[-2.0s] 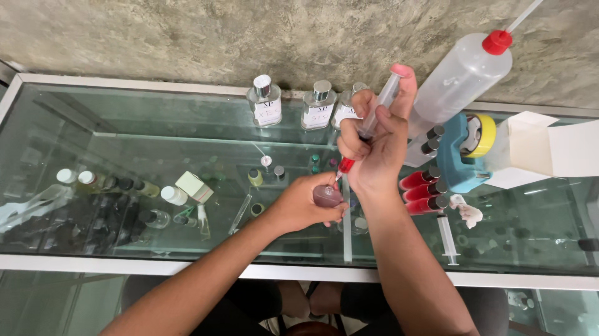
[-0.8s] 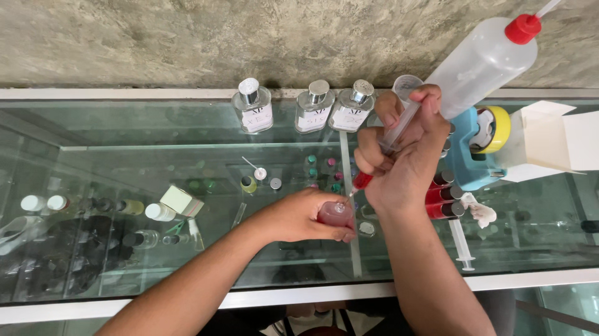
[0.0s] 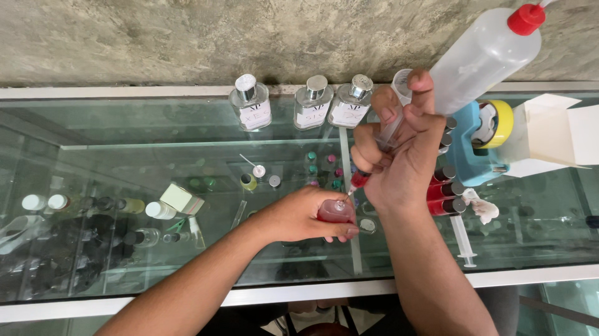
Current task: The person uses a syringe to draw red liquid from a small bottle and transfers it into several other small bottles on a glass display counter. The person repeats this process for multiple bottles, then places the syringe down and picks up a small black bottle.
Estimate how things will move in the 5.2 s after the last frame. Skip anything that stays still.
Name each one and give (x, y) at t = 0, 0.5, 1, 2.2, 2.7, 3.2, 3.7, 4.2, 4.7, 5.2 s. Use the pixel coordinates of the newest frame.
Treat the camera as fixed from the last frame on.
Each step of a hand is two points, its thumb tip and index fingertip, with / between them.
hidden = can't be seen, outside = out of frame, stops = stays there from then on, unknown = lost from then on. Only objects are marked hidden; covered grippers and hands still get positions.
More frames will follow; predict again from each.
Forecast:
clear plastic syringe with needle: (382, 145) (373, 153) (351, 146) (355, 139) (358, 137) (359, 134) (364, 137) (367, 134) (372, 138) (378, 138)
right hand: (405, 107)/(409, 97) (391, 118)/(401, 99) (364, 125)/(350, 109) (369, 97)/(350, 97) (375, 93)/(354, 88) (383, 94)/(346, 99) (381, 95)/(362, 108) (386, 96)/(359, 101) (395, 97)/(372, 109) (406, 97)/(380, 104)

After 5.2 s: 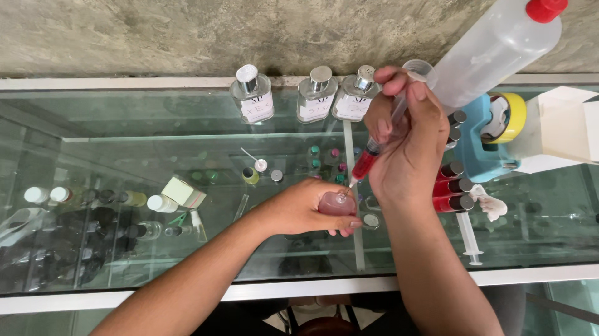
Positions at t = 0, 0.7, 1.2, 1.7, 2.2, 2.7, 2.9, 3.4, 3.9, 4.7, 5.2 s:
right hand: (416, 88)/(388, 96) (434, 83)/(407, 99) (446, 81)/(405, 90) (447, 80)/(412, 94) (438, 83)/(397, 81) (424, 86)/(429, 48) (436, 84)/(440, 50) (434, 86)/(434, 65) (463, 86)/(428, 82) (428, 94)/(423, 97) (410, 108)/(422, 98)

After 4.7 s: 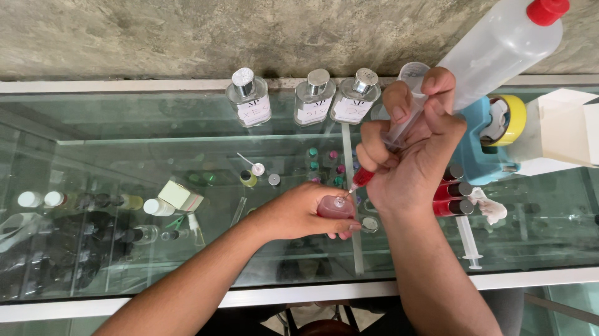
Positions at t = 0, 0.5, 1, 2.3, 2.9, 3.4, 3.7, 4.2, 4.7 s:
clear plastic syringe with needle: (392, 142) (386, 145) (382, 151) (370, 156) (371, 158) (370, 157) (369, 156) (351, 152) (348, 154)
right hand: (428, 99)/(422, 102) (409, 113)/(421, 103) (396, 120)/(420, 104) (402, 120)/(393, 119) (403, 120)/(394, 120) (405, 120)/(393, 121) (401, 120)/(392, 121) (367, 127)/(350, 125) (366, 136)/(340, 138)

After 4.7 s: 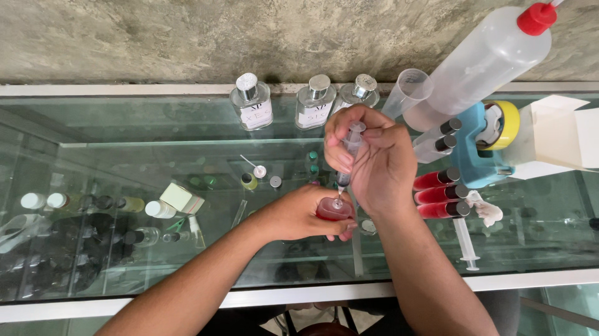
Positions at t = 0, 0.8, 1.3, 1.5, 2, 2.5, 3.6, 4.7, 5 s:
clear plastic syringe with needle: (349, 156) (367, 137) (370, 137) (365, 141) (373, 142) (380, 144) (394, 146) (407, 163) (404, 163)
left hand: (356, 228)/(343, 231) (348, 232)/(357, 225) (346, 232)/(356, 224) (346, 231)/(357, 221) (347, 233)/(353, 227) (347, 233)/(351, 229) (343, 230)/(343, 230) (352, 234)/(344, 229) (351, 234)/(344, 227)
right hand: (366, 139)/(342, 141) (387, 97)/(361, 98) (399, 97)/(364, 85) (394, 101)/(369, 103) (398, 103)/(378, 106) (420, 106)/(383, 94) (448, 105)/(414, 115) (468, 121)/(435, 154) (458, 137)/(440, 130)

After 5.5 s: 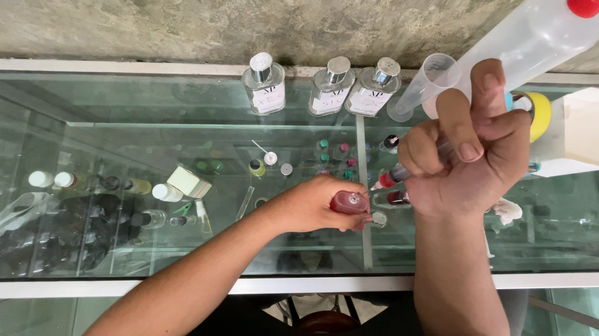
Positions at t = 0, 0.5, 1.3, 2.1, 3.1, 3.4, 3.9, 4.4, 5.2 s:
clear plastic syringe with needle: (429, 159) (428, 158) (465, 251) (400, 264) (400, 255) (405, 255) (522, 290) outside (522, 188)
small open glass bottle of pink-red liquid: (349, 203) (349, 194) (348, 160) (435, 161) (345, 171) stops
left hand: (367, 226)/(359, 220) (354, 218)/(355, 190) (361, 177)/(362, 158) (459, 184)/(453, 158) (353, 188)/(357, 169) (356, 194)/(356, 153) (371, 223)/(412, 183) (429, 221)/(431, 199) (418, 214)/(422, 205)
right hand: (476, 123)/(484, 102) (476, 104)/(500, 98) (484, 267)/(496, 277) (412, 277)/(410, 266) (409, 270)/(411, 259) (412, 270)/(417, 259) (545, 296)/(533, 274) outside (574, 178)/(551, 179)

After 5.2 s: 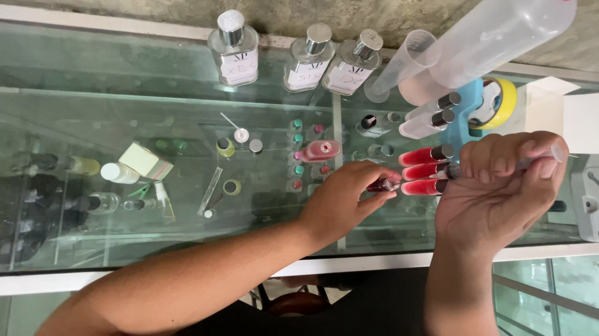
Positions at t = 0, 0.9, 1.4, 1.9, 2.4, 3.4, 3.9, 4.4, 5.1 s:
clear plastic syringe with needle: (496, 166) (499, 168) (518, 175) (588, 194) outside (526, 124) (458, 112) (436, 116) (417, 97)
small open glass bottle of pink-red liquid: (320, 151) (320, 151) (320, 151) (320, 151) (320, 151) (331, 150) (333, 161) (334, 161) (338, 169)
left hand: (393, 194)/(397, 185) (392, 194)/(398, 182) (392, 195)/(398, 181) (396, 207)/(400, 165) (333, 179)/(335, 148) (339, 167)/(339, 149) (337, 176)/(339, 153) (336, 176)/(338, 152) (338, 180)/(338, 157)
right hand: (545, 157)/(522, 158) (562, 162)/(536, 158) (591, 178)/(560, 161) outside outside outside/(554, 124) (547, 85)/(472, 112) (497, 80)/(459, 105) (482, 58)/(446, 60)

